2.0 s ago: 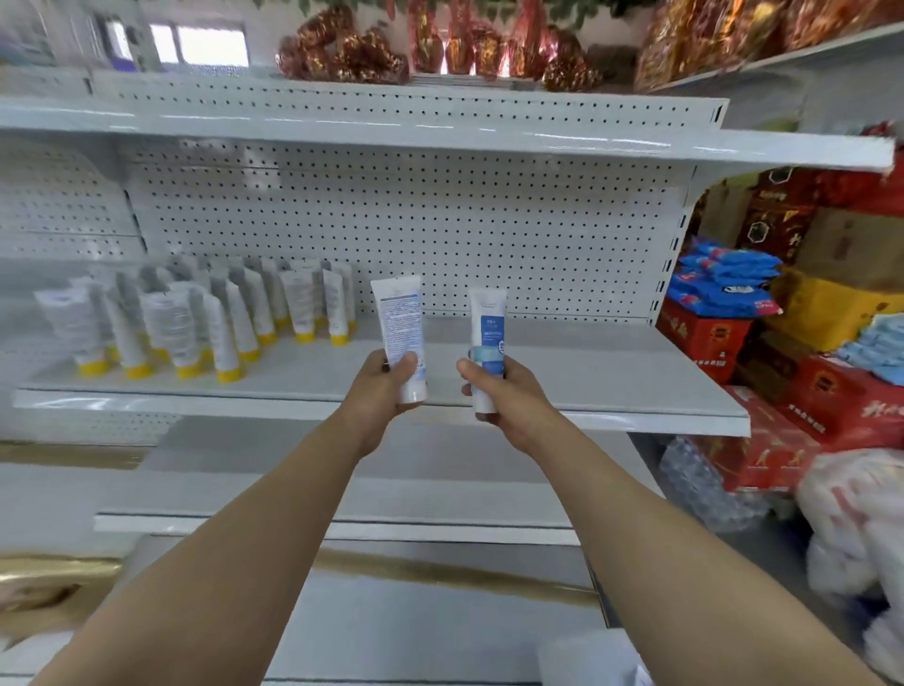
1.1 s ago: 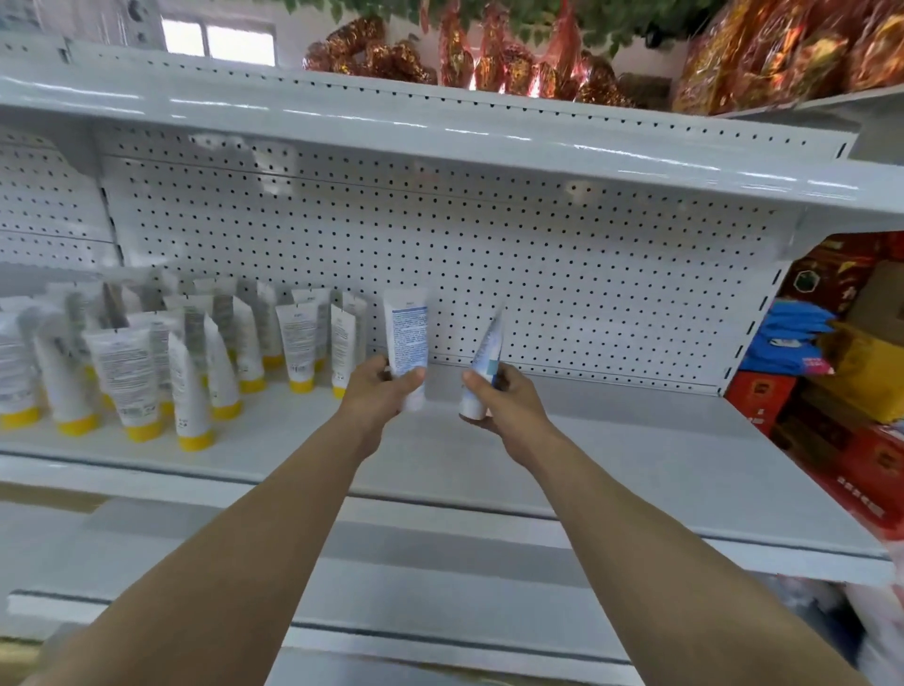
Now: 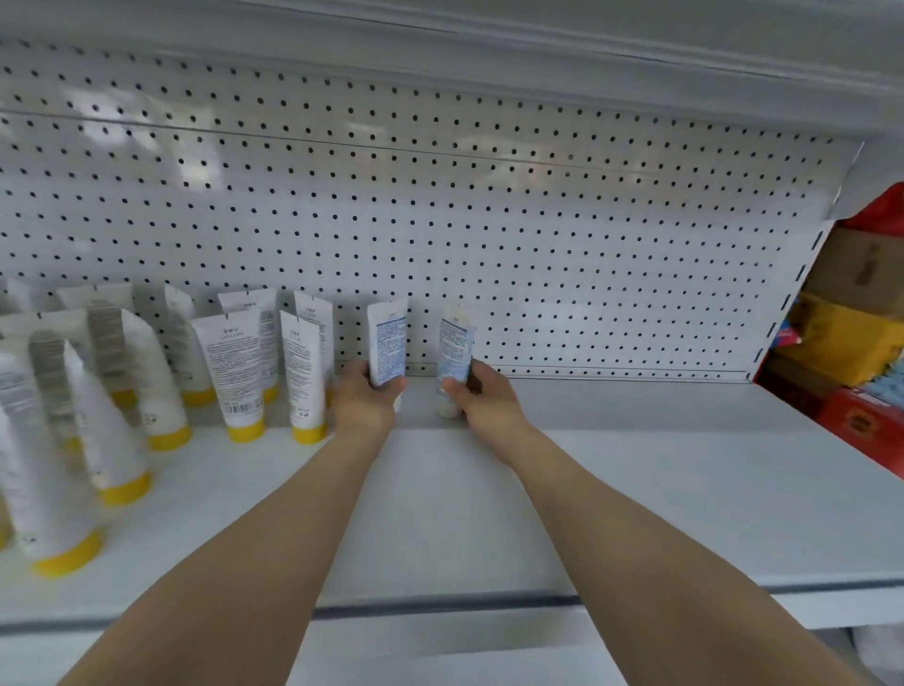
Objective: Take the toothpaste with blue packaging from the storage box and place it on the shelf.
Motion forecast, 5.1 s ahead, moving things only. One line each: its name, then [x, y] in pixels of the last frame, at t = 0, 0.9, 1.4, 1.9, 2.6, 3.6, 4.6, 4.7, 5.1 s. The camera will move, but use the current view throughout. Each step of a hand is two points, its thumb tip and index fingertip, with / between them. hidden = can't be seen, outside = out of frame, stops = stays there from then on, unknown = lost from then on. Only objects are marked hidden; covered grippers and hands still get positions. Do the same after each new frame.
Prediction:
white and blue toothpaste tube: [455, 362] [446, 350] stops
left hand: [402, 377]/[386, 369] [396, 374]/[376, 362] [399, 375]/[375, 366] [438, 393]/[374, 366] [815, 578]/[685, 435] outside outside outside outside
right hand: [445, 376]/[445, 375] [440, 370]/[441, 365] [434, 372]/[443, 366] [485, 374]/[505, 349] outside outside outside outside outside

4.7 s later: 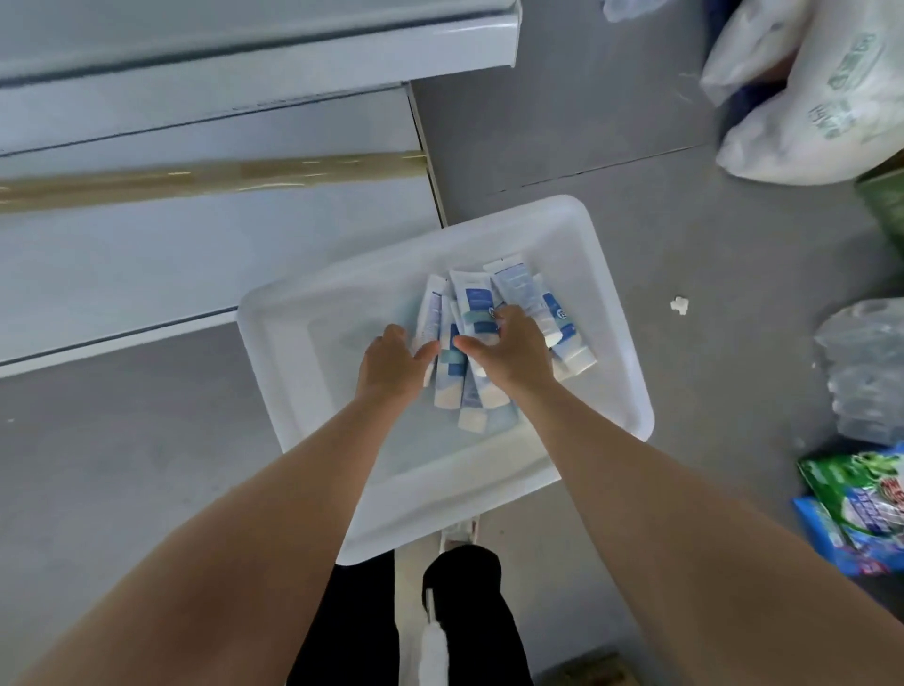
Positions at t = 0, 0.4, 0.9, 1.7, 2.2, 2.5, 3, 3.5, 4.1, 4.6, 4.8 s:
white and blue toothpaste tube: [428, 325] [421, 337] [345, 363] hidden hidden hidden hidden hidden hidden hidden hidden
left hand: [434, 340]/[403, 335] [434, 360]/[409, 361] [375, 400]/[365, 385] unknown
right hand: [453, 335]/[492, 316] [455, 345]/[490, 327] [468, 368]/[458, 357] unknown

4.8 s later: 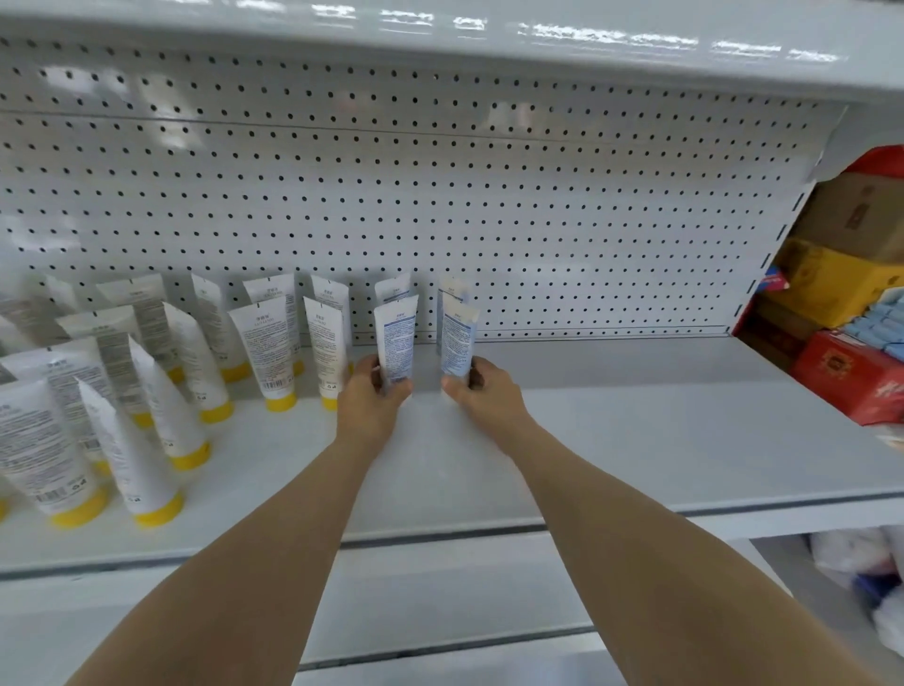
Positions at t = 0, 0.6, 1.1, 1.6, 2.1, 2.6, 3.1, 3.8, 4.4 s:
left hand: [412, 384]/[391, 361] [470, 420]/[422, 375] outside outside outside outside outside outside outside
right hand: [445, 378]/[452, 367] [569, 423]/[595, 382] outside unknown

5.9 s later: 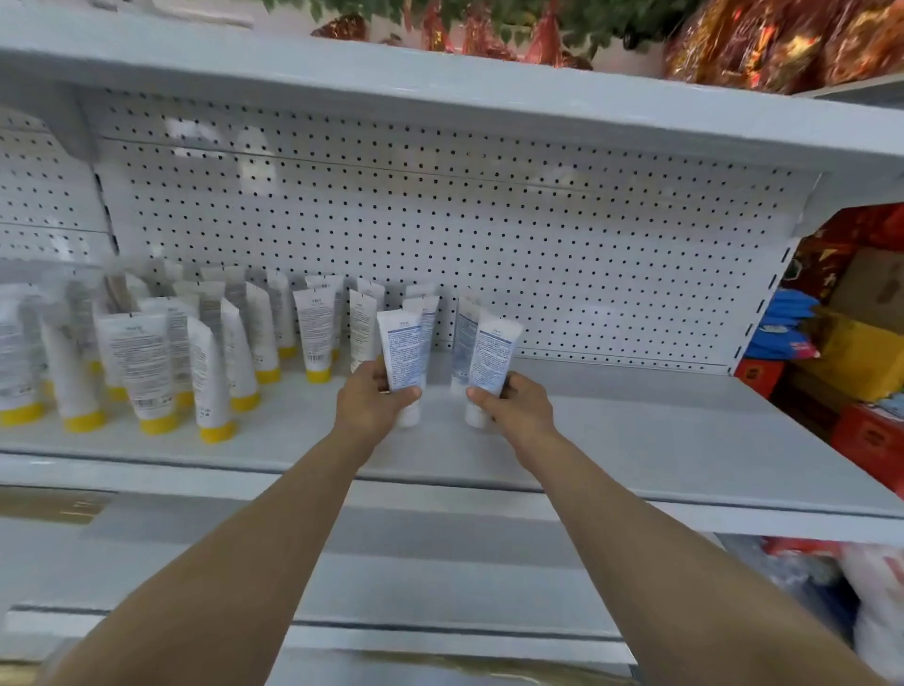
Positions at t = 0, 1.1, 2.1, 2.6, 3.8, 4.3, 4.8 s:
white and blue toothpaste tube: [404, 364] [414, 360] [415, 343] stops
white and blue toothpaste tube: [489, 368] [472, 366] [472, 354] stops
left hand: [419, 392]/[397, 376] [424, 391]/[408, 369] [487, 416]/[451, 353] outside/[770, 676] outside outside outside
right hand: [467, 390]/[480, 379] [453, 387]/[470, 374] [587, 429]/[590, 372] outside outside outside outside

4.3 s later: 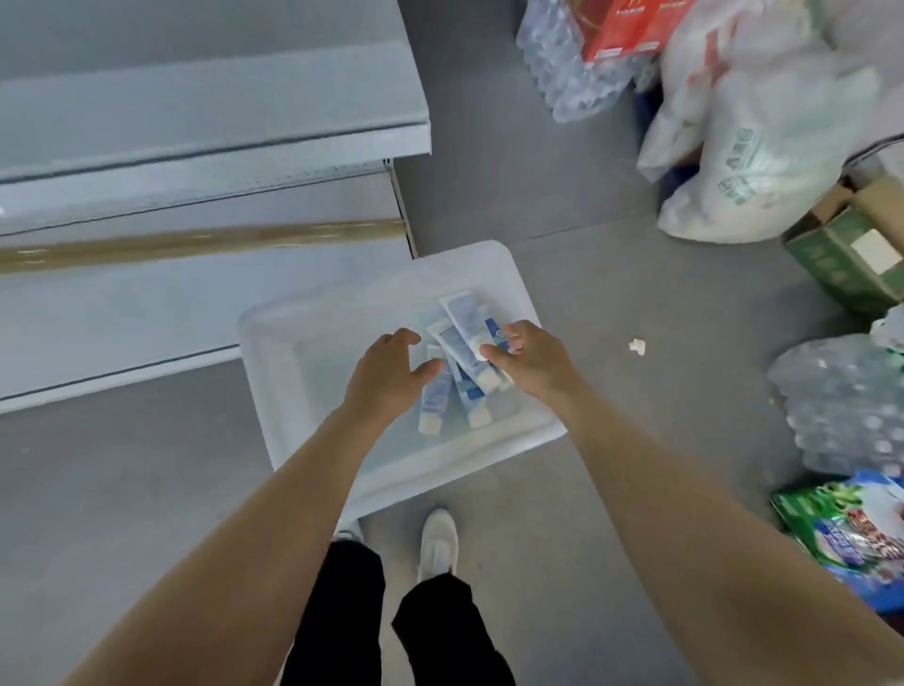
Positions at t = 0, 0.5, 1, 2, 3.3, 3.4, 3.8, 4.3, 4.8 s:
white and blue toothpaste tube: [435, 392] [438, 385] [394, 402] hidden hidden hidden hidden hidden hidden
white and blue toothpaste tube: [469, 324] [465, 323] [449, 349] hidden hidden hidden hidden hidden hidden
left hand: [441, 361]/[418, 340] [453, 403]/[424, 391] [410, 412]/[398, 417] unknown
right hand: [481, 347]/[502, 334] [461, 338]/[486, 328] [446, 364]/[451, 360] unknown

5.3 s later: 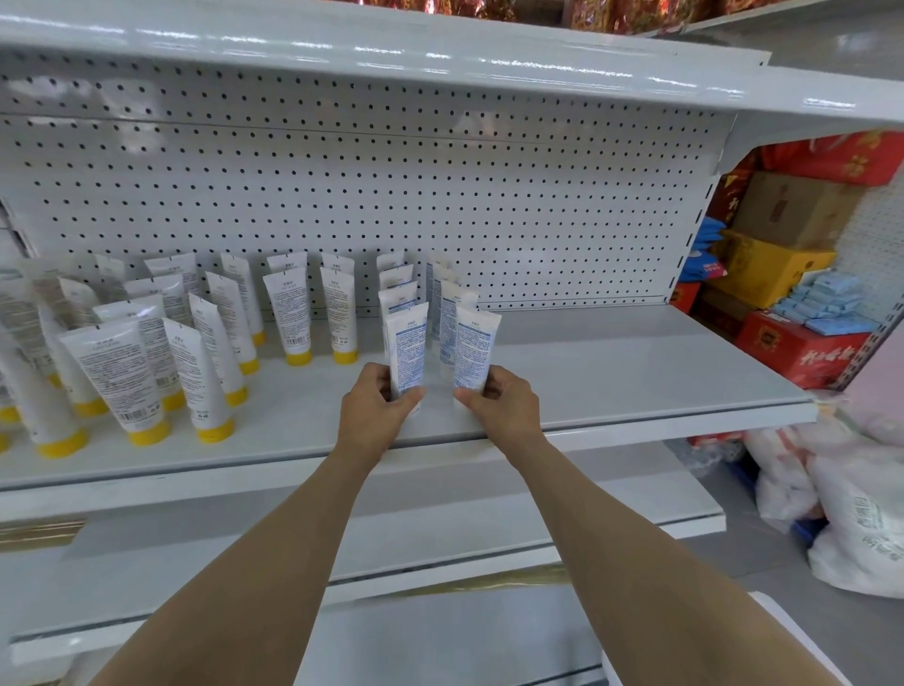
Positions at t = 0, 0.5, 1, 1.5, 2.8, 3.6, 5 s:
white and blue toothpaste tube: [407, 354] [445, 355] [453, 350] [451, 353] [426, 355] [400, 356] hidden
white and blue toothpaste tube: [473, 355] [516, 343] [526, 316] [503, 289] [481, 280] stops
left hand: [421, 388]/[398, 375] [458, 391]/[435, 375] [467, 388]/[446, 370] [468, 389]/[447, 361] [443, 397]/[422, 379] [416, 397]/[390, 386] [892, 658]/[808, 608]
right hand: [457, 389]/[465, 376] [500, 374]/[507, 364] [513, 339]/[520, 333] [490, 313]/[496, 311] [481, 323]/[498, 314] [526, 398]/[542, 377] outside

